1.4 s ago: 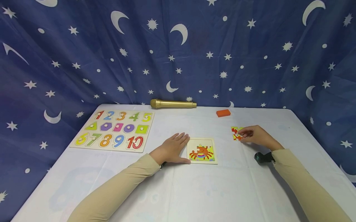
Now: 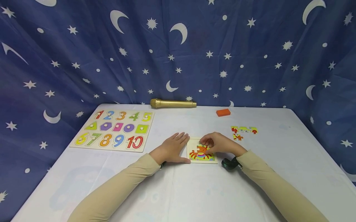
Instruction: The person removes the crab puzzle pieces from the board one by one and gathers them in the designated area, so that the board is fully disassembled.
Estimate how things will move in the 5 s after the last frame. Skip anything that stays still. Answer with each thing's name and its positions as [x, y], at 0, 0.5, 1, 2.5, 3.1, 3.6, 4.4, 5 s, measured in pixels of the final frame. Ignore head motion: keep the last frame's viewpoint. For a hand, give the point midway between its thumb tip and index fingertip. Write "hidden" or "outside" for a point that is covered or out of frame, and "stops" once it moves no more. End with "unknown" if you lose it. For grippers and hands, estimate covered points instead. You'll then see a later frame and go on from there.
orange crab body puzzle piece: [202, 149] [202, 149] [202, 148] [202, 146] [221, 144] [250, 139] [248, 137] [247, 137]
right hand: [202, 149] [201, 150] [201, 149] [200, 148] [220, 145] [249, 140] stops

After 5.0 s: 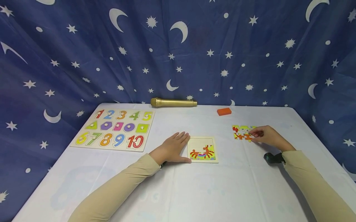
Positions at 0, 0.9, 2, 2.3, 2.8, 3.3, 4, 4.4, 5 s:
yellow and orange crab puzzle edge piece: [209, 149] [209, 149] [209, 149] [209, 148] [209, 148] [209, 148] [220, 147] [238, 147] [259, 138]
right hand: [250, 137] [243, 136] [208, 149] [208, 150] [208, 150] [208, 149] [219, 148] [238, 147] [260, 139]

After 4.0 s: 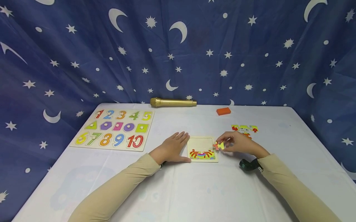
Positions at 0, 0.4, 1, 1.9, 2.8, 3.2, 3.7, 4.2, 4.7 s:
yellow and orange crab puzzle edge piece: [219, 146] [237, 146] [258, 137] stops
right hand: [219, 147] [237, 147] [259, 138] [258, 137] [218, 142] [200, 151] [195, 156] stops

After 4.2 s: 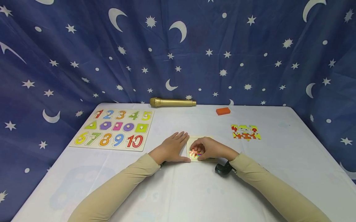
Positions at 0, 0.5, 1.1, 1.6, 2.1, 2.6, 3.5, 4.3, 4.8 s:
yellow corner puzzle piece with red crab legs: [194, 154] [193, 153] [201, 150] [229, 148] [239, 145] stops
right hand: [194, 156] [193, 156] [200, 150] [229, 148] [240, 145] [241, 144] [209, 150] [201, 156] [201, 156]

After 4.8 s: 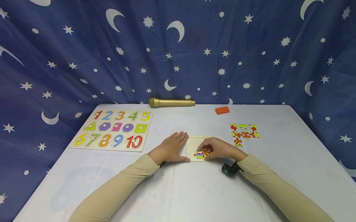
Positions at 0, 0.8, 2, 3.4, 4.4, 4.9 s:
purple striped crab belly puzzle piece: [200, 155] [200, 154] [200, 154] [249, 142] stops
right hand: [201, 156] [201, 156] [202, 154] [250, 143] stops

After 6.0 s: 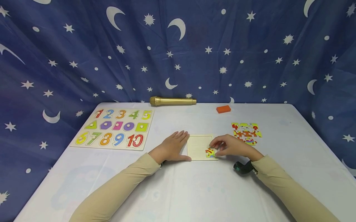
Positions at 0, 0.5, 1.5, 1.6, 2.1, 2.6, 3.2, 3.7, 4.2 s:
yellow and blue corner puzzle piece with crab legs: [210, 153] [210, 153] [209, 152] [209, 152] [212, 149] [227, 144] [258, 138] [263, 140] hidden
right hand: [212, 151] [209, 154] [208, 154] [207, 154] [212, 148] [227, 144] [258, 138] [263, 140] unknown

